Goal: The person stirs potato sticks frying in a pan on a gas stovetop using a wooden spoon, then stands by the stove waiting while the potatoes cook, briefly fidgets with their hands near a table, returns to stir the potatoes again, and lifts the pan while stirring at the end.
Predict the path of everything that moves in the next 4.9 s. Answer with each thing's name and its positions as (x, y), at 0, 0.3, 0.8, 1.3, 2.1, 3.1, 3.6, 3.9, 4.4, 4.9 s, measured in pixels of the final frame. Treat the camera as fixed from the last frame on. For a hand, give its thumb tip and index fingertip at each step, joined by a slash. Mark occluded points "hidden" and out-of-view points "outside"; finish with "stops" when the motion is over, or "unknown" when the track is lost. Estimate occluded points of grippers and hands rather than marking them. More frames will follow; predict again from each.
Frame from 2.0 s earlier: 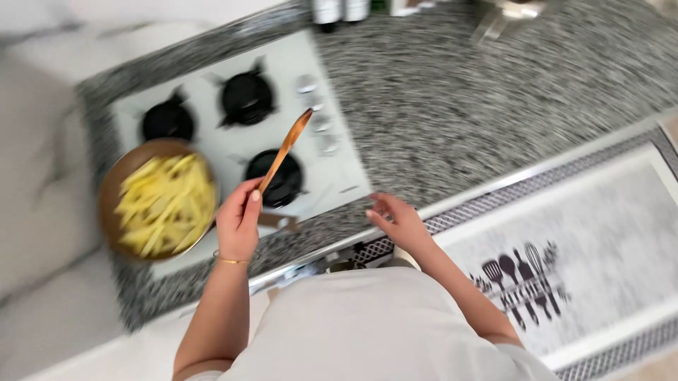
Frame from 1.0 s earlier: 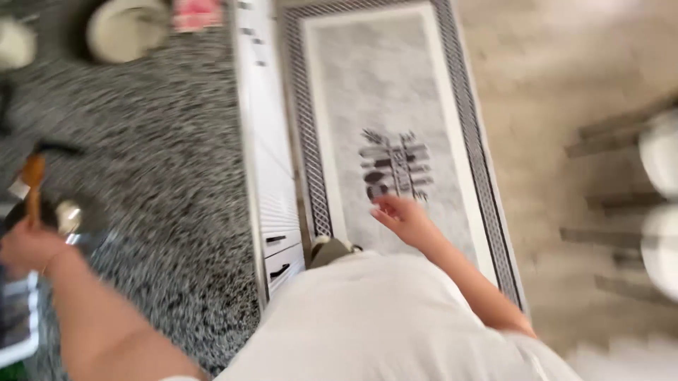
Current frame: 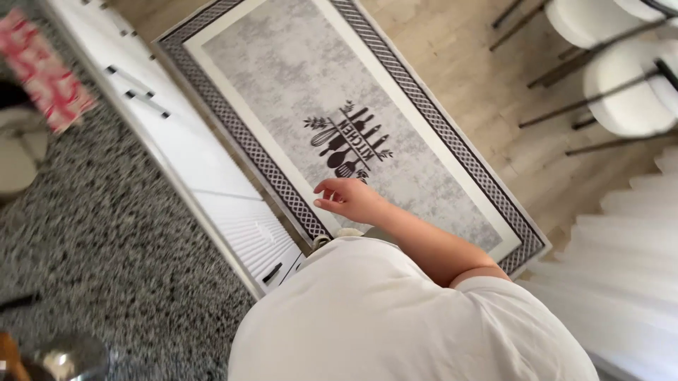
wooden spoon: (8, 358) outside outside outside stops
left hand: (40, 365)/(34, 355) outside outside (127, 367)/(106, 375) (120, 128)/(105, 126) outside (22, 120)/(32, 140) (43, 130)/(56, 147) (43, 127)/(59, 141) (51, 120)/(69, 135)
right hand: (318, 204)/(318, 195) (275, 218)/(270, 211) (252, 243)/(250, 237) (256, 226)/(256, 220) (150, 15)/(153, 18) outside outside outside outside outside

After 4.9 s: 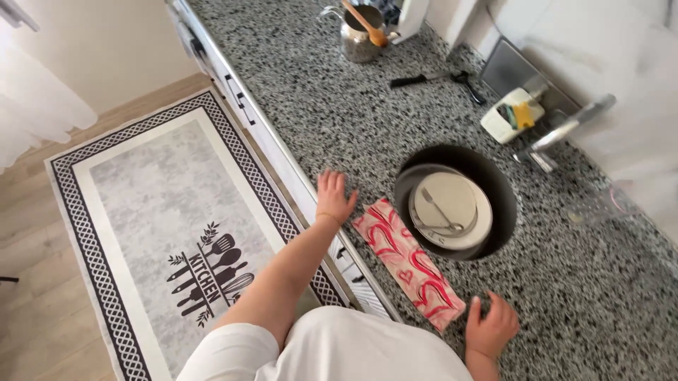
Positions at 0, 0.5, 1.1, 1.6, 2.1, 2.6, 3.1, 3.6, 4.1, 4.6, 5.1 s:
left hand: (356, 192)/(343, 174) (292, 201)/(289, 189) (175, 117)/(179, 119) (152, 42)/(163, 50) outside outside outside outside outside stops
right hand: (475, 294)/(488, 288) (356, 202)/(364, 193) (246, 112)/(250, 102) (219, 37)/(221, 28) outside outside outside outside outside outside outside

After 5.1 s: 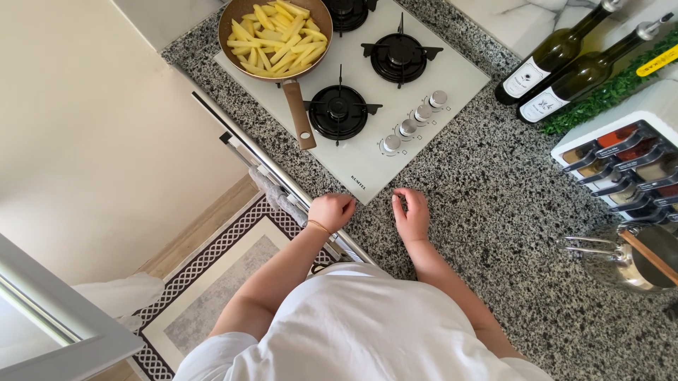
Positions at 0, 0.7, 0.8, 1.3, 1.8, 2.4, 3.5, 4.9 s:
right hand: (394, 197)/(397, 193) (394, 196)/(397, 192) (394, 195)/(397, 191) (395, 195)/(397, 192) (394, 195)/(397, 191) (394, 196)/(397, 192) (395, 196)/(397, 192) (369, 220)/(373, 212)

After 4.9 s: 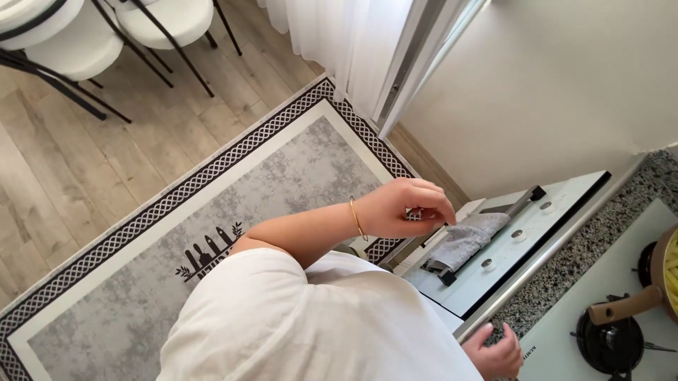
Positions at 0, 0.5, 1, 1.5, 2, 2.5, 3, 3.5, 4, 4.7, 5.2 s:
left hand: (440, 226)/(440, 225) (391, 217)/(385, 223) (456, 240)/(473, 246) (470, 313)/(493, 322) (462, 320)/(491, 323) (467, 321)/(497, 322) stops
right hand: (492, 328)/(502, 333) (486, 309)/(494, 313) (493, 345)/(503, 352) (497, 350)/(508, 354) (502, 347)/(521, 357) (506, 346)/(528, 359) (508, 346)/(526, 361) stops

